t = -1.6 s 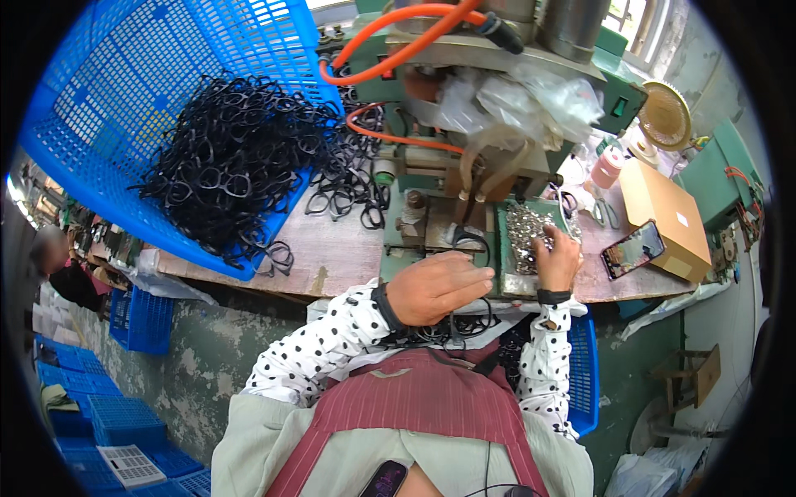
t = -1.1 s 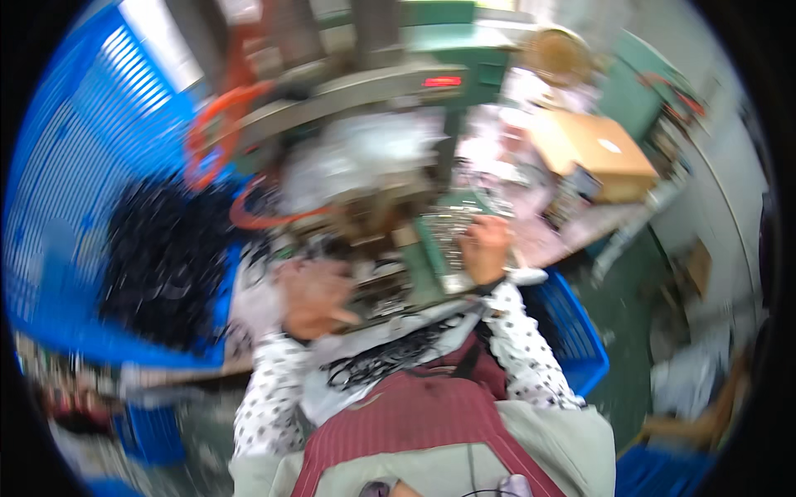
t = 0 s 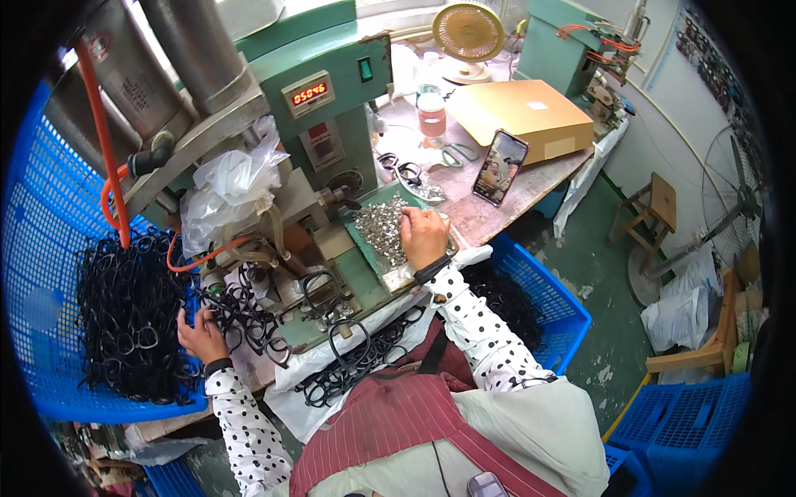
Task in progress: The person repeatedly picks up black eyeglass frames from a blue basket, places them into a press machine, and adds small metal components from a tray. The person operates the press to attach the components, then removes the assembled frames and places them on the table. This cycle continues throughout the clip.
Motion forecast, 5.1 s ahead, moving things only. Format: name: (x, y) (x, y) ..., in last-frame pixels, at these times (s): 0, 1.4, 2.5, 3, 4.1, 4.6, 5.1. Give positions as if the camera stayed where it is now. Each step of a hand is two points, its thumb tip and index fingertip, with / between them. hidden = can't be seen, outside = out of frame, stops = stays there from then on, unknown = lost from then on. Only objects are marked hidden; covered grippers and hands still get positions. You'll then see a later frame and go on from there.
black eyeglass frame: (209, 318) (331, 316) hidden hidden (336, 321) stops
left hand: (205, 317)/(203, 310) (349, 325)/(353, 308) (312, 377)/(317, 364) (354, 388)/(349, 382) (341, 333)/(343, 322) (353, 330)/(344, 320) (302, 326)/(294, 318)
right hand: (402, 218)/(404, 214) (382, 210)/(390, 198) (420, 212)/(418, 209) (404, 221)/(403, 216) (411, 219)/(409, 216) (414, 221)/(415, 218) (417, 223)/(414, 216)

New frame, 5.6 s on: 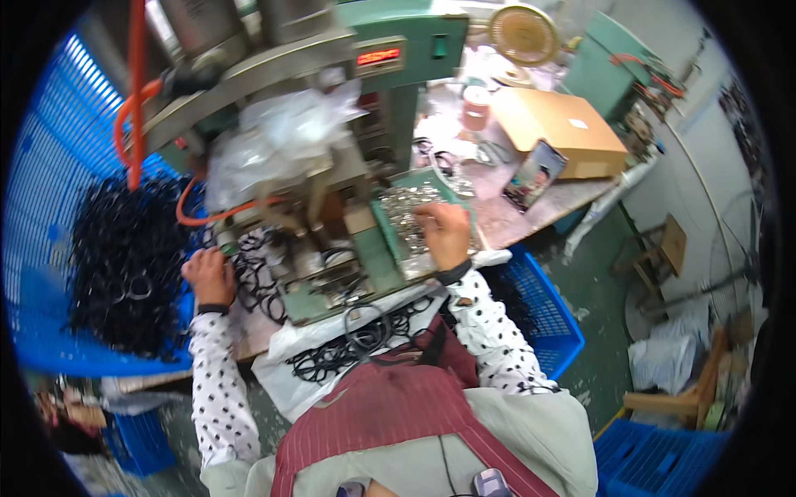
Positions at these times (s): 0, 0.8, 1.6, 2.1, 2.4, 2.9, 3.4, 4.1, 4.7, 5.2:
black eyeglass frame: hidden (358, 294) (384, 289) (380, 290) (380, 290) (380, 290) hidden hidden hidden hidden
black eyeglass frame: hidden hidden (239, 285) (239, 285) (248, 278) (310, 302) (353, 308) (373, 291) (381, 289) (381, 289)
left hand: (226, 261)/(223, 255) (362, 311)/(367, 289) (370, 306)/(384, 288) (261, 281)/(248, 286) (253, 282)/(250, 290) (320, 300)/(324, 283) (369, 320)/(371, 302) (371, 316)/(382, 289) (221, 259)/(212, 258) (221, 268)/(219, 263)
right hand: (422, 218)/(420, 211) (344, 246)/(356, 204) (434, 218)/(439, 212) (439, 212)/(444, 210) (437, 213)/(437, 209) (377, 236)/(370, 224) (335, 240)/(351, 207) (430, 221)/(435, 215) (440, 206)/(443, 204) (426, 208)/(425, 203)

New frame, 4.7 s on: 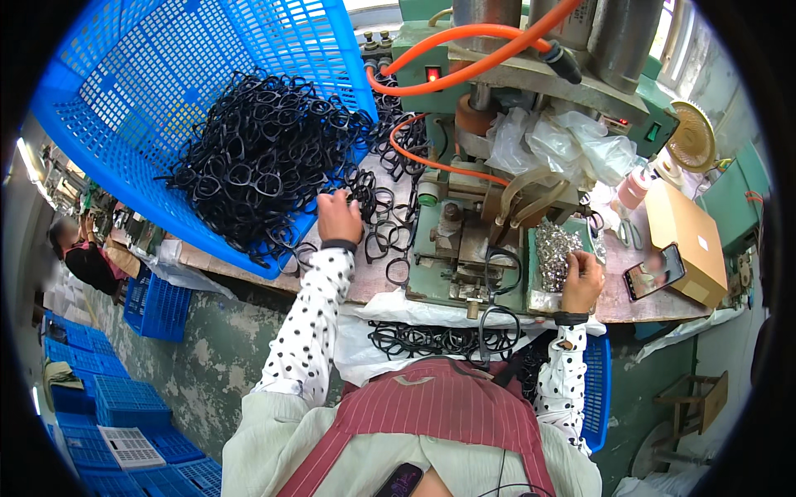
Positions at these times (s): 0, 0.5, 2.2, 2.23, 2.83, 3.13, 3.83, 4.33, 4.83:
black eyeglass frame: (348, 199) (356, 205) (500, 302) (500, 302) (500, 302) (500, 302) hidden hidden hidden
black eyeglass frame: hidden hidden hidden hidden (368, 216) (406, 246) (493, 305) stops
left hand: (359, 203)/(350, 197) (363, 211)/(363, 206) (445, 276)/(451, 262) (421, 246)/(423, 234) (380, 232)/(370, 218) (422, 251)/(425, 237) (494, 321)/(520, 310) (490, 316)/(521, 305) (384, 190)/(374, 172)
right hand: (574, 256)/(576, 255) (565, 252)/(566, 247) (572, 258)/(575, 257) (573, 257)/(575, 256) (565, 256)/(567, 250) (529, 254)/(528, 241) (516, 239)/(538, 216) (561, 261)/(565, 258) (564, 255)/(569, 248)

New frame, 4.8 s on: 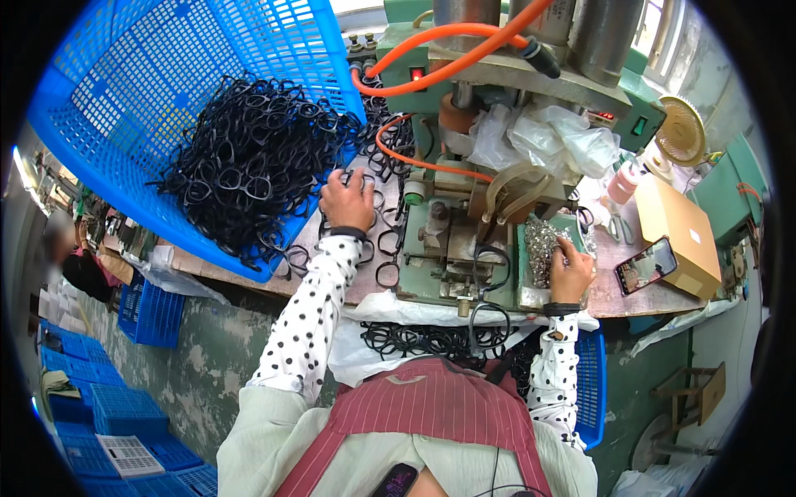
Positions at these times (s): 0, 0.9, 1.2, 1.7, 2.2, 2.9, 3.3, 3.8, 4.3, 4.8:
black eyeglass frame: hidden hidden (348, 221) (415, 252) (427, 246) (414, 185) (421, 208) (486, 296) stops
left hand: (371, 192)/(361, 174) (388, 258)/(389, 255) (347, 227)/(351, 224) (414, 249)/(415, 230) (422, 231)/(426, 211) (416, 190)/(419, 183) (427, 217)/(428, 207) (482, 310)/(503, 296) (445, 287)/(449, 271) (392, 227)/(392, 218)
right hand: (553, 251)/(559, 244) (555, 251)/(560, 248) (559, 250)/(564, 246) (535, 234)/(536, 229) (503, 248)/(508, 239) (474, 239)/(498, 219) (477, 237)/(504, 214) (566, 267)/(578, 256) (561, 256)/(563, 253) (567, 257)/(569, 255)

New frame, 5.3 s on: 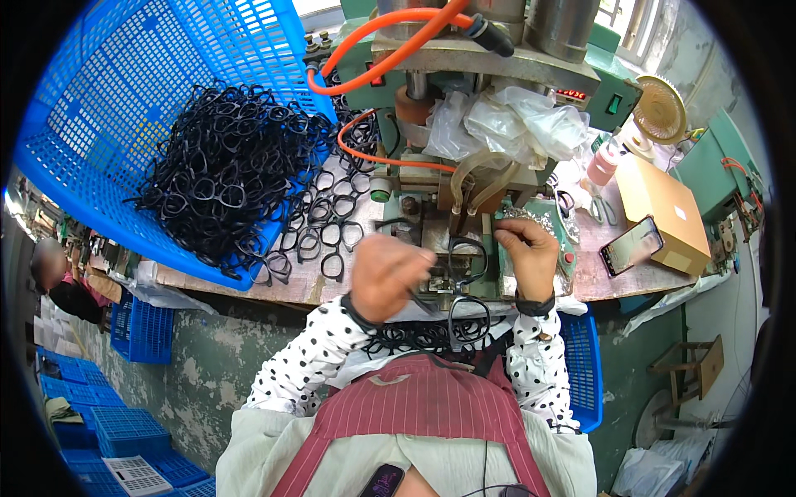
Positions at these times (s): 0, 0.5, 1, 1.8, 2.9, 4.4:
black eyeglass frame: (400, 258) (457, 302) (468, 289) (469, 293) hidden hidden
black eyeglass frame: (335, 209) (335, 209) (335, 209) (334, 200) (454, 303) (472, 290)
left hand: (418, 269)/(427, 252) (464, 321)/(481, 310) (460, 305)/(488, 291) (353, 208)/(356, 205) (457, 316)/(476, 305) (340, 212)/(342, 204)
right hand: (499, 236)/(499, 225) (460, 227)/(488, 200) (528, 245)/(537, 234) (538, 238)/(541, 234) (459, 229)/(483, 203) (538, 239)/(540, 235)

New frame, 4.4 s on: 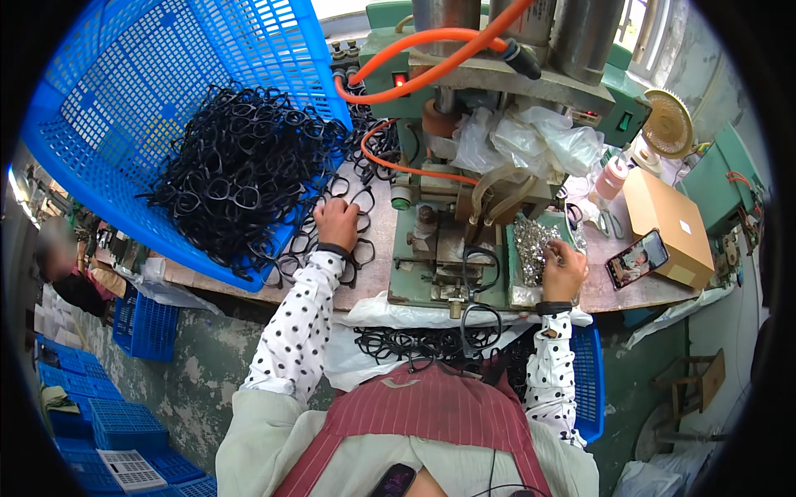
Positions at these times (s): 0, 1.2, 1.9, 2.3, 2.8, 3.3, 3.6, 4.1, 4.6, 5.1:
black eyeglass frame: (348, 203) (479, 303) (478, 299) (478, 299) (478, 299) hidden hidden hidden hidden hidden
black eyeglass frame: (354, 235) (354, 235) (354, 235) (353, 230) (367, 235) (417, 261) (394, 181) (478, 295) stops
black eyeglass frame: hidden (355, 262) (355, 262) (355, 262) (355, 262) (355, 262) (355, 262) (355, 262) (355, 262) (339, 250)
left hand: (352, 219)/(355, 211) (475, 316)/(502, 306) (432, 288)/(441, 274) (370, 238)/(362, 232) (373, 239)/(358, 218) (435, 262)/(438, 246) (396, 192)/(401, 183) (477, 313)/(497, 296) (470, 313)/(491, 298) (344, 255)/(338, 250)
right hand: (546, 250)/(548, 246) (517, 236)/(536, 214) (548, 248)/(549, 246) (547, 247)/(549, 242) (521, 242)/(523, 235) (484, 247)/(490, 231) (470, 240)/(498, 212) (549, 249)/(562, 239) (555, 255)/(556, 253) (558, 258)/(560, 253)

